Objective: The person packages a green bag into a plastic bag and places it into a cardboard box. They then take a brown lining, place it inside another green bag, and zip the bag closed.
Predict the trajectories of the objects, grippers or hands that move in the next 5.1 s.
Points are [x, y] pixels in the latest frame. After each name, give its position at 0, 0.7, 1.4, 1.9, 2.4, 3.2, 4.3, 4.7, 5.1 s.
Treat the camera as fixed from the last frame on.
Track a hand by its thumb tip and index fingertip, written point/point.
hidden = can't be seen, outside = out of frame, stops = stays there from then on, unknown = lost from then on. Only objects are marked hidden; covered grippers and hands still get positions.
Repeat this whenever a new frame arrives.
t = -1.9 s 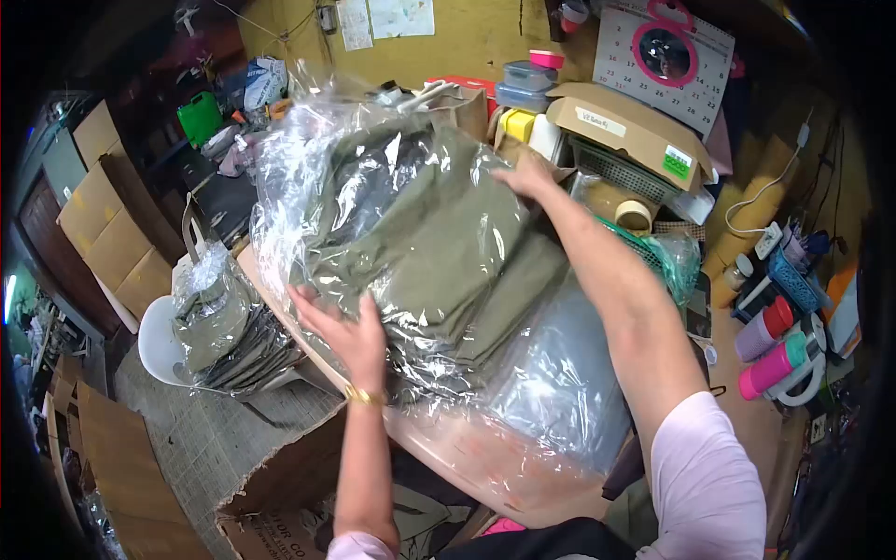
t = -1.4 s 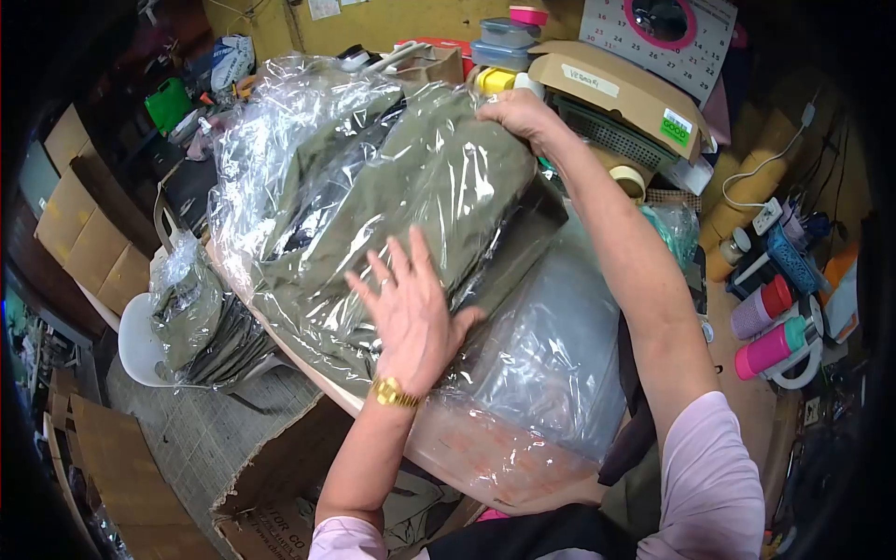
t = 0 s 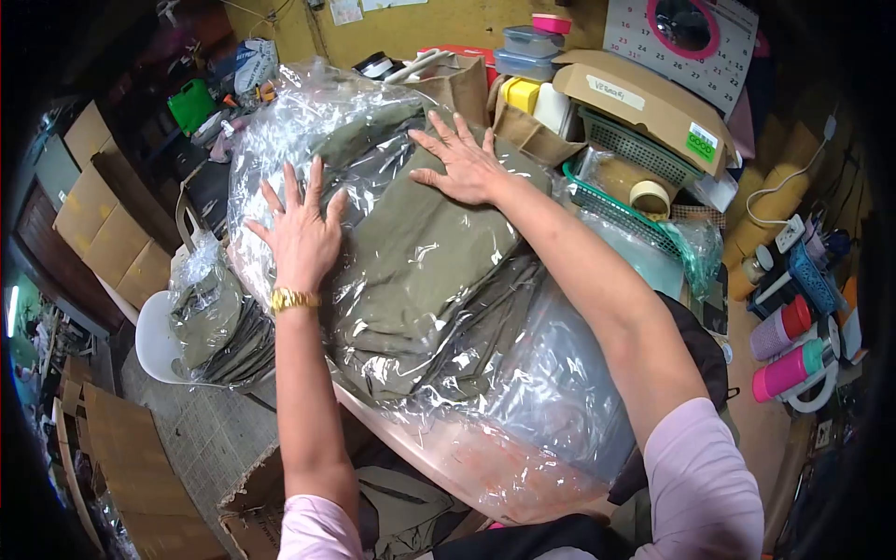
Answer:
green bag with brown lining: [693, 357] [693, 357] [693, 357] [693, 357] [693, 357] [693, 357] [713, 504] outside [651, 524]
small black thread snips: [731, 393] [731, 393] [731, 393] [731, 393] [731, 393] [731, 393] [721, 401] [717, 403] [747, 407]
left hand: [339, 193]/[318, 158] [346, 244]/[334, 222] [465, 342]/[440, 288] unknown
right hand: [410, 176]/[414, 129] [403, 212]/[406, 173] [392, 188]/[387, 150] [347, 216]/[358, 195] [437, 184]/[447, 142] [437, 285]/[444, 220] [806, 488]/[813, 472] [723, 404]/[725, 391] [750, 401]/[749, 392]

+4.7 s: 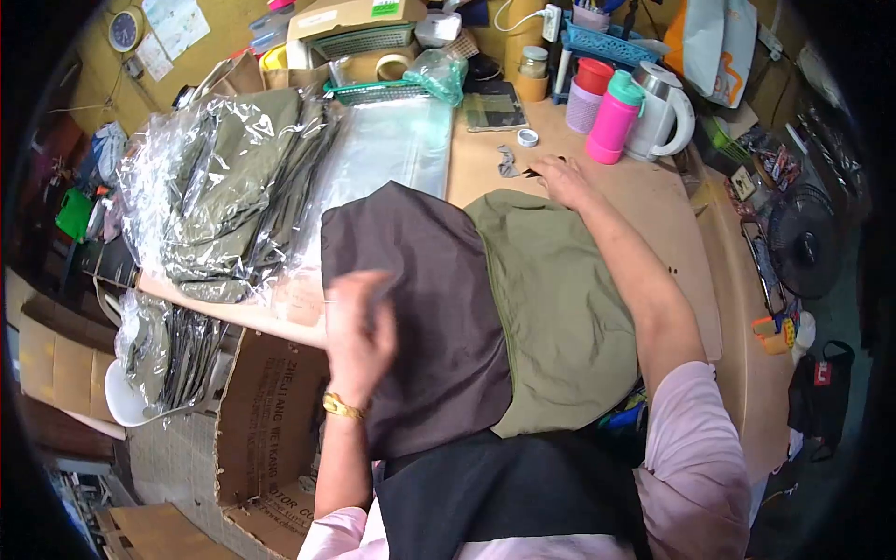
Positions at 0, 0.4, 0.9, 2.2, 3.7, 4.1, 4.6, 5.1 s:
green bag with brown lining: [483, 315] [499, 291] [531, 306] [543, 327] [568, 345] [552, 329] stops
small black thread snips: [532, 172] [527, 139] [526, 241] [506, 267] [515, 267] [530, 248] [515, 252] [504, 256]
left hand: [384, 308]/[383, 270] [548, 352]/[545, 300] [373, 216]/[353, 206] [355, 260]/[361, 249] [447, 258]/[457, 277] [402, 251]/[398, 226] [425, 230]/[432, 239] [459, 247]/[465, 258]
right hand: [545, 173]/[539, 161] [529, 135]/[530, 133] [508, 248]/[519, 223] [471, 267]/[486, 268] [502, 275]/[514, 249] [500, 239]/[516, 253] [488, 250]/[505, 263] [484, 258]/[497, 270]

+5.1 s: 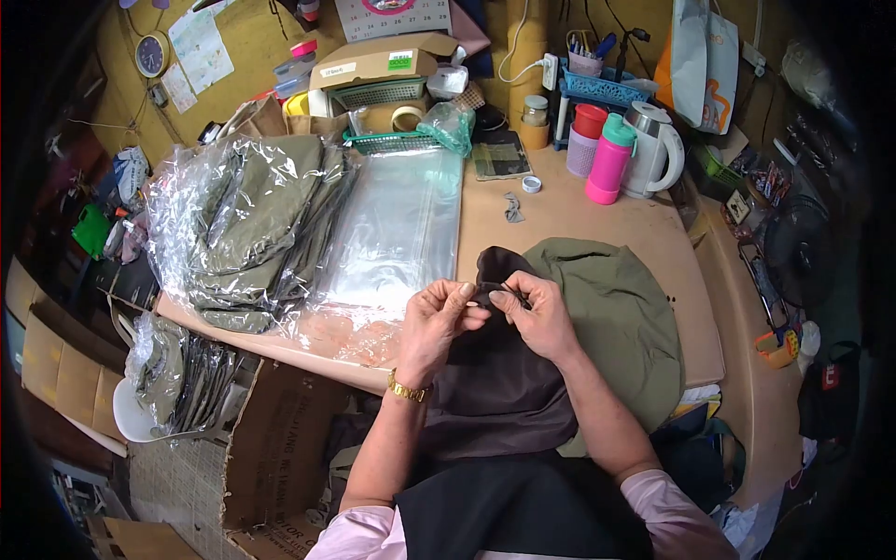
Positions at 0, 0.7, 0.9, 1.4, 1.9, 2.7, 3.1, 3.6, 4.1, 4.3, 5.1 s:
green bag with brown lining: [553, 353] [555, 352] [555, 353] [552, 350] [568, 296] [541, 323] [530, 320] [556, 327] [551, 321] [564, 327] [570, 326]
small black thread snips: [510, 291] [492, 292] [527, 286] [518, 286] [605, 148] [582, 186] [551, 198] [574, 280] [535, 292] [517, 297] [501, 307]
left hand: [470, 282]/[475, 292] [463, 280]/[467, 294] [461, 280]/[467, 294] [485, 281]/[480, 254] [489, 304]/[475, 302] [335, 293]/[346, 313] [448, 288]/[433, 277] [418, 301]/[412, 319] [464, 283]/[442, 279] [453, 313]/[445, 319] [434, 310]/[434, 324]
right hand: [492, 292]/[503, 303] [507, 299]/[511, 297] [501, 277]/[508, 272] [496, 278]/[511, 297] [587, 122]/[584, 136] [561, 178]/[559, 186] [533, 188]/[517, 180] [577, 281]/[563, 260] [510, 252]/[507, 250] [502, 290]/[506, 286] [490, 303]/[501, 296]

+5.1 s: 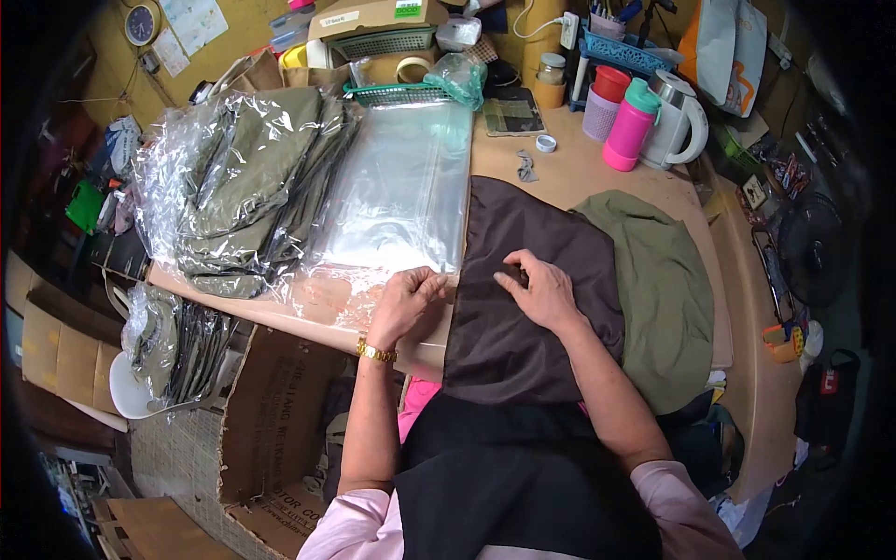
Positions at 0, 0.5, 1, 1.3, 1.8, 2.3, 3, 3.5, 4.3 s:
small black thread snips: [514, 273] [520, 233] [504, 237] [547, 240] [547, 249] [533, 261] [495, 273] [487, 273] [531, 242]
left hand: [441, 274]/[440, 288] [506, 271]/[496, 274] [462, 250]/[436, 224] [456, 270]/[456, 276] [462, 263]/[457, 242] [453, 260]/[462, 276] [439, 265]/[454, 276] [447, 269]/[455, 280] [384, 249]/[408, 261]
right hand: [503, 268]/[515, 261] [505, 229]/[522, 217] [489, 227]/[502, 225] [526, 222]/[537, 229] [524, 229]/[537, 242] [507, 248]/[524, 250] [501, 291]/[502, 259] [498, 282]/[497, 263] [522, 241]/[530, 230]

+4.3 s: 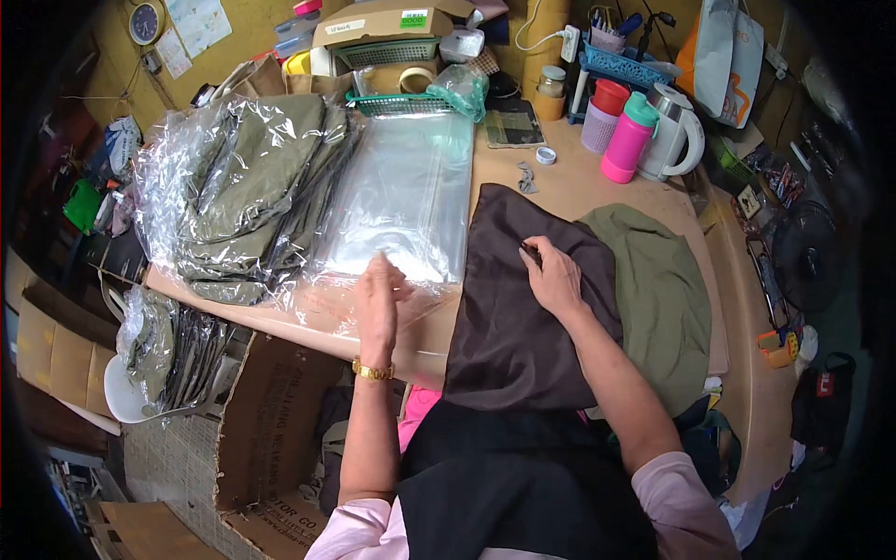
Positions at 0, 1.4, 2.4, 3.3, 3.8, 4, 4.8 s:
green bag with brown lining: [588, 301] [600, 288] [602, 278] [593, 278] stops
small black thread snips: [532, 253] [520, 264] [492, 289] [498, 276] [489, 288] [484, 284] [521, 252]
left hand: [390, 258]/[413, 271] [492, 279]/[469, 254] [457, 284]/[462, 289] [459, 287]/[464, 292] [459, 290]/[463, 293] [463, 293]/[467, 298] [480, 279]/[469, 285]
right hand: [524, 252]/[531, 241] [513, 259]/[524, 254] [493, 298]/[494, 280] [498, 274]/[491, 259] [495, 294]/[487, 273] [491, 291]/[483, 274] [517, 248]/[524, 244]

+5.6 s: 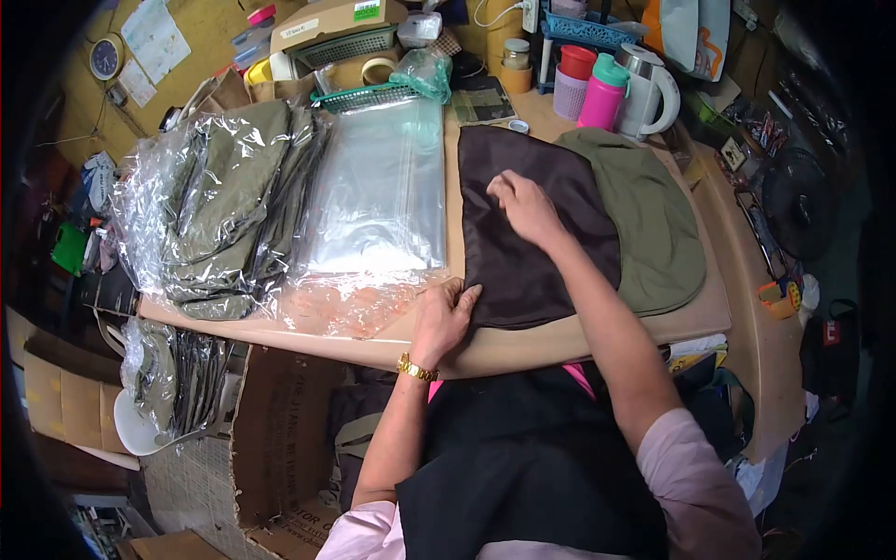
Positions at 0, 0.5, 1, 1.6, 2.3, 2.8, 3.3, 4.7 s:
green bag with brown lining: [588, 231] [584, 230] [584, 225] [577, 220] [578, 224] [579, 224] [573, 226] [524, 249]
small black thread snips: [504, 183] [493, 251] [507, 252] [474, 312] [473, 316] [473, 318] [525, 269] [527, 144]
left hand: [479, 285]/[465, 298] [460, 330]/[456, 341] [440, 312]/[451, 311] [442, 314]/[451, 319] [457, 319]/[459, 332] [455, 316]/[456, 328] [276, 324]/[297, 348] [400, 327]/[412, 329]
right hand: [495, 182]/[499, 189] [491, 250]/[494, 247] [492, 245]/[497, 244] [482, 319]/[478, 300] [485, 314]/[485, 301] [484, 319]/[485, 306] [512, 268]/[523, 247] [502, 140]/[500, 159]

